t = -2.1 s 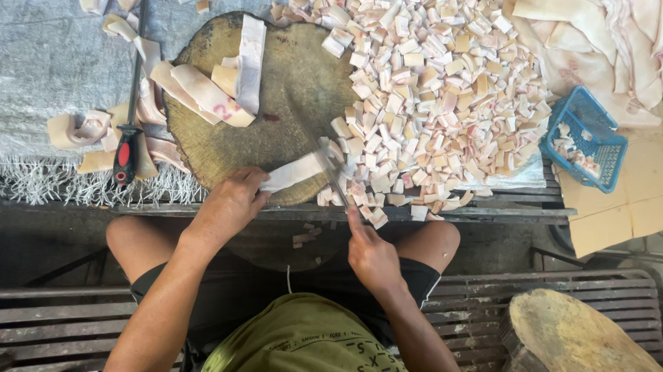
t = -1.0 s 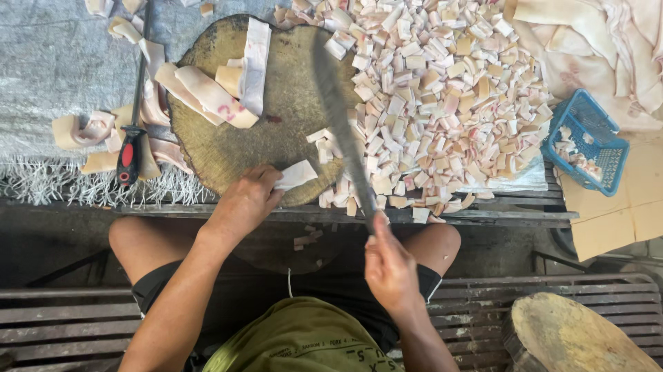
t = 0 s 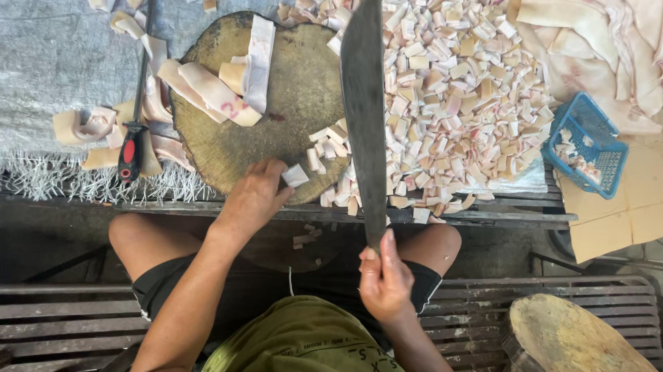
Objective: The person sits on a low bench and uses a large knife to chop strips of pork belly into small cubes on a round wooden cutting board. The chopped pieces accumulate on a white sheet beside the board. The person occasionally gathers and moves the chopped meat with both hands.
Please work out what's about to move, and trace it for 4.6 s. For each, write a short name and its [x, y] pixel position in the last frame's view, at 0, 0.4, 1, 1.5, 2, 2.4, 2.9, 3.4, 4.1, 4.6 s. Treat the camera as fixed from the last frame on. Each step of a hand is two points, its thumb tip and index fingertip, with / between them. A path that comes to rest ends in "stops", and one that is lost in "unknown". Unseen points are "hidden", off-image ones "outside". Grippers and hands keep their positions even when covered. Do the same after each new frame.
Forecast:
large knife with wooden handle: [370, 155] [339, 174] [374, 155] [368, 155] [400, 142] [348, 167] [348, 168] [352, 157] [334, 171] [330, 183]
long pale pork skin strip: [259, 64] [259, 64] [259, 60] [291, 124] [298, 164] [299, 167] [300, 166] [304, 166] [308, 167] [295, 173]
left hand: [289, 192]/[281, 173] [251, 141]/[236, 115] [276, 105]/[249, 73] [268, 145]/[270, 131] [269, 193]/[272, 153] [280, 187]/[285, 153] [284, 183]/[288, 151] [289, 183]/[293, 149] [300, 183]/[297, 147] [280, 190]/[278, 168]
right hand: [370, 252]/[389, 228] [364, 256]/[370, 224] [388, 209]/[392, 180] [380, 206]/[386, 178] [400, 226]/[417, 200] [370, 229]/[373, 197] [371, 230]/[373, 198] [376, 235]/[383, 205] [357, 238]/[359, 206] [351, 239]/[352, 206]

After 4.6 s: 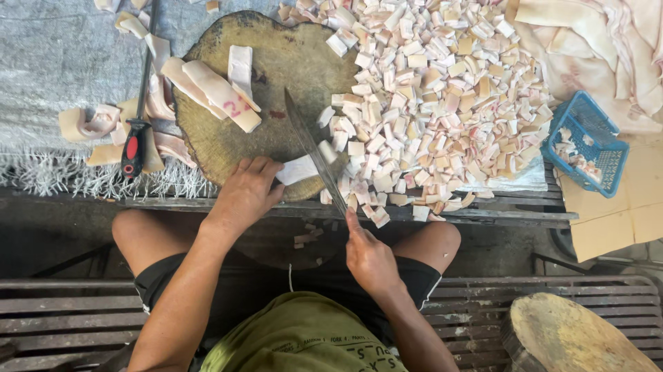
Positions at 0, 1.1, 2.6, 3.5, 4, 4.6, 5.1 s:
large knife with wooden handle: [330, 181] [333, 178] [348, 152] [400, 152] [389, 151] [326, 181] [323, 182]
curled pork skin strip: [240, 72] [240, 72] [246, 93] [286, 181] [288, 180] [294, 179] [299, 176]
left hand: [281, 188]/[279, 166] [291, 182]/[290, 164] [238, 107]/[231, 93] [265, 184]/[269, 168] [271, 176]/[269, 163] [278, 177]/[277, 171] [289, 172]/[287, 167]
right hand: [351, 236]/[352, 204] [361, 248]/[364, 215] [359, 206]/[368, 175] [384, 242]/[409, 221] [382, 241]/[401, 213] [346, 243]/[347, 211] [345, 245]/[347, 210]

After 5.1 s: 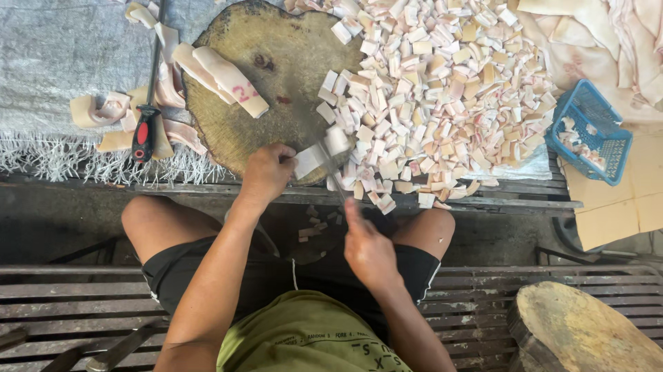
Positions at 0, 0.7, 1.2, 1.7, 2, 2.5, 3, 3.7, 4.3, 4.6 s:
large knife with wooden handle: [329, 170] [337, 175] [334, 179] [378, 136] [336, 149] [344, 152] [346, 156] [345, 162] [396, 133] [340, 165]
pork skin strip with red stamp: [230, 82] [230, 82] [230, 82] [215, 72] [213, 79] [293, 159] stops
left hand: [295, 161]/[292, 156] [293, 161]/[292, 164] [258, 144]/[250, 129] [258, 106]/[230, 70] [218, 95]/[209, 66] [291, 173]/[279, 143] [260, 191]/[257, 165] [267, 186]/[267, 160] [277, 183]/[275, 158] [279, 182]/[277, 157]
right hand: [351, 233]/[354, 198] [356, 237]/[361, 204] [375, 232]/[367, 206] [383, 184]/[392, 153] [351, 197]/[355, 168] [355, 193]/[358, 162] [354, 201]/[361, 166] [366, 225]/[372, 193] [384, 227]/[407, 198] [359, 223]/[361, 187]

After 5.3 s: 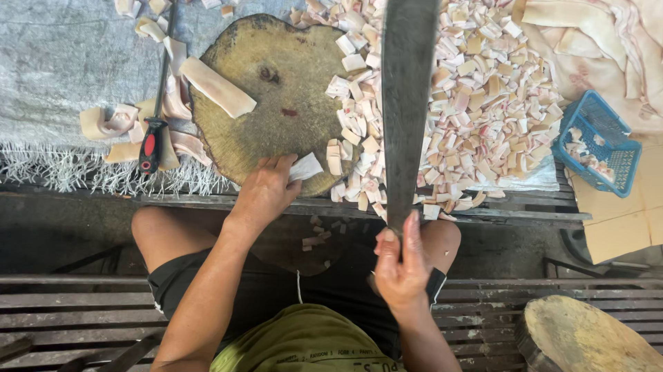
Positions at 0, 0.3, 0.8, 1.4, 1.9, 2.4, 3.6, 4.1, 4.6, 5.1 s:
large knife with wooden handle: [404, 139] [340, 170] [332, 184] [383, 134] [378, 157] [364, 183] [331, 178] [326, 182] [330, 189] [325, 191]
peach-coloured pork skin strip: [218, 87] [218, 87] [218, 87] [218, 87] [205, 73] [311, 161] [294, 172] stops
left hand: [296, 182]/[292, 158] [296, 182]/[290, 157] [286, 192]/[279, 172] [264, 139]/[240, 104] [223, 98]/[190, 73] [305, 179]/[296, 156] [276, 170]/[276, 164] [278, 165]/[271, 155] [278, 170]/[275, 168] [279, 163]/[276, 162]
right hand: [386, 237]/[407, 211] [364, 245]/[369, 212] [354, 247]/[359, 214] [403, 175]/[399, 149] [385, 201]/[393, 170] [369, 224]/[377, 193] [353, 239]/[354, 207] [353, 237]/[352, 204] [354, 247]/[355, 212] [348, 245]/[349, 209]

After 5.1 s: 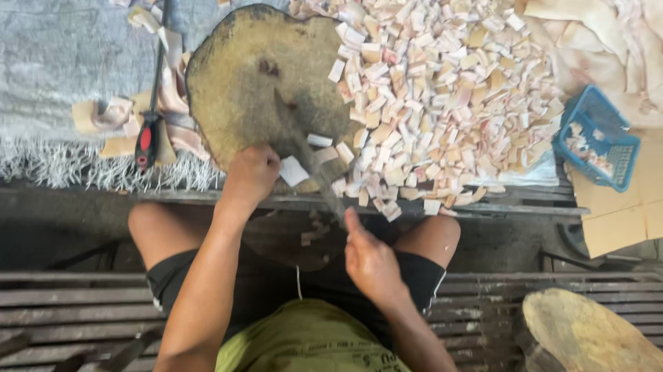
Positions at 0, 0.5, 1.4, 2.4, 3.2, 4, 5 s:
large knife with wooden handle: [325, 186] [317, 188] [406, 100] [348, 126] stops
sharpening steel with red and black handle: [155, 88] [155, 88] [155, 88] [155, 88] hidden [163, 84] [116, 68]
bunch of long pork skin strips: [172, 89] [172, 89] [172, 89] [187, 68] [179, 45] [255, 65] [255, 65]
bunch of folded pork skin strips: [168, 142] [168, 142] [168, 142] [168, 142] [168, 142] [166, 110] [178, 84]
heap of chopped pork pieces: [449, 98] [449, 98] [450, 95] [447, 83] stops
left hand: [278, 158]/[275, 157] [277, 168]/[271, 160] [364, 142]/[361, 107] [163, 139]/[128, 102] [147, 74]/[149, 63] [165, 149]/[136, 133] [197, 115]/[184, 93]
right hand: [348, 240]/[349, 205] [348, 242]/[344, 209] [405, 155]/[419, 119] [193, 110]/[197, 68] [226, 67]/[235, 47] [176, 150]/[196, 96] [212, 124]/[216, 91]

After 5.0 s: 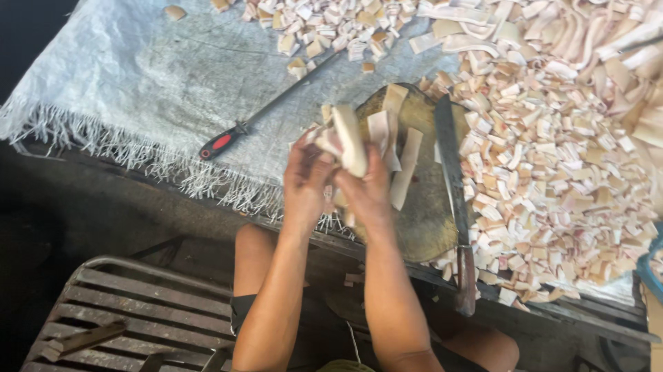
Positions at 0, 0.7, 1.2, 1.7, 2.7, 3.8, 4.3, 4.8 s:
large knife with wooden handle: [456, 202] [448, 199] [448, 205] [423, 177] [423, 177] [423, 177] [423, 177] [413, 177]
bunch of folded pork skin strips: [340, 143] [386, 153] stops
curved pork skin strip: hidden [355, 164] [393, 177] [401, 173] [401, 173] [401, 173] [395, 165] [415, 183]
heap of chopped pork pieces: [554, 181] [554, 181] [554, 181] [539, 195] [526, 174] [550, 182] [567, 186] [567, 186]
left hand: [326, 160]/[316, 137] [347, 165]/[341, 154] [368, 156]/[369, 149] [424, 256]/[446, 224] [547, 186]/[540, 141] [437, 178]/[448, 147] [380, 182]/[387, 163] [384, 173]/[378, 163]
right hand: [337, 172]/[347, 144] [430, 233]/[455, 218] [427, 233]/[436, 224] [427, 267]/[476, 261] [487, 178]/[514, 164] [438, 136]/[468, 102] [459, 156]/[456, 147] [375, 231]/[409, 196]

